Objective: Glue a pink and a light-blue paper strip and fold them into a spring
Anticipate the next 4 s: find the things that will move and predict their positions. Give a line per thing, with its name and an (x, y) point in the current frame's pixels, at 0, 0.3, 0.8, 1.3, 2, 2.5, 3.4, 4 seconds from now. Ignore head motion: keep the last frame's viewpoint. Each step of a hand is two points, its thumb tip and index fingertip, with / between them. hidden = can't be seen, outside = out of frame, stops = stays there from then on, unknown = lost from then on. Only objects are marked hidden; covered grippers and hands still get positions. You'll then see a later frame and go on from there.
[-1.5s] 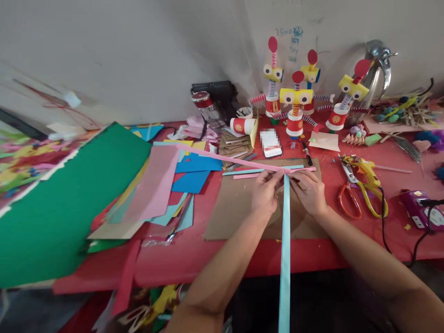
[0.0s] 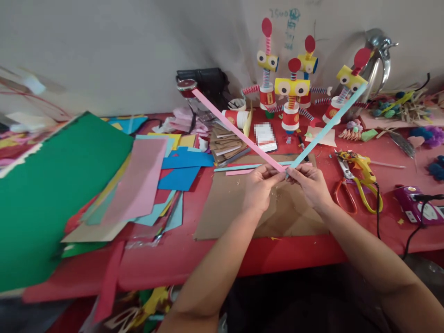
light-blue paper strip: (327, 128) (329, 126) (315, 112) (297, 104) (282, 105) (260, 107) (243, 127) (221, 138)
pink paper strip: (239, 133) (237, 129) (218, 146) (201, 176) (366, 249) (365, 153) (358, 124) (321, 120)

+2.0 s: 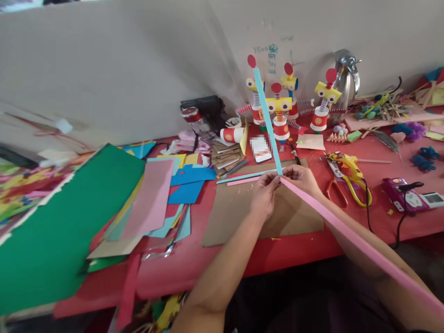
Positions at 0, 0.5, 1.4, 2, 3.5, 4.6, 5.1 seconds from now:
light-blue paper strip: (268, 120) (249, 124) (237, 142) (219, 153) (341, 205) (322, 151) (327, 147)
pink paper strip: (354, 238) (342, 152) (333, 129) (302, 128) (271, 116) (240, 140) (244, 147)
right hand: (277, 179)/(282, 176) (278, 176)/(277, 175) (275, 177)/(274, 178) (277, 173)/(277, 179) (276, 183)/(273, 180) (275, 174)/(278, 182) (275, 173)/(277, 182)

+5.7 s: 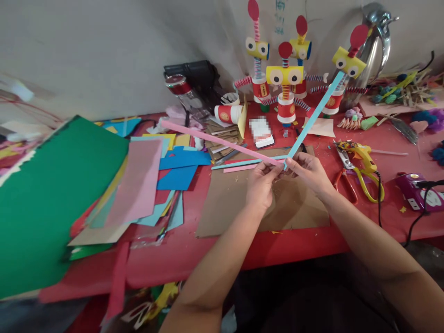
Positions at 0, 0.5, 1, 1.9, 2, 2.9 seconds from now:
light-blue paper strip: (314, 117) (310, 78) (298, 80) (246, 92) (239, 94) (239, 117)
pink paper strip: (223, 142) (204, 168) (201, 190) (185, 192) (186, 198) (183, 193)
left hand: (287, 164)/(279, 165) (288, 164)/(283, 164) (288, 163)/(285, 162) (262, 161)/(257, 161) (260, 160)/(256, 160) (256, 164)/(254, 164)
right hand: (283, 159)/(284, 167) (286, 163)/(283, 167) (287, 161)/(284, 169) (262, 162)/(262, 166) (260, 162)/(260, 166) (256, 169)/(257, 167)

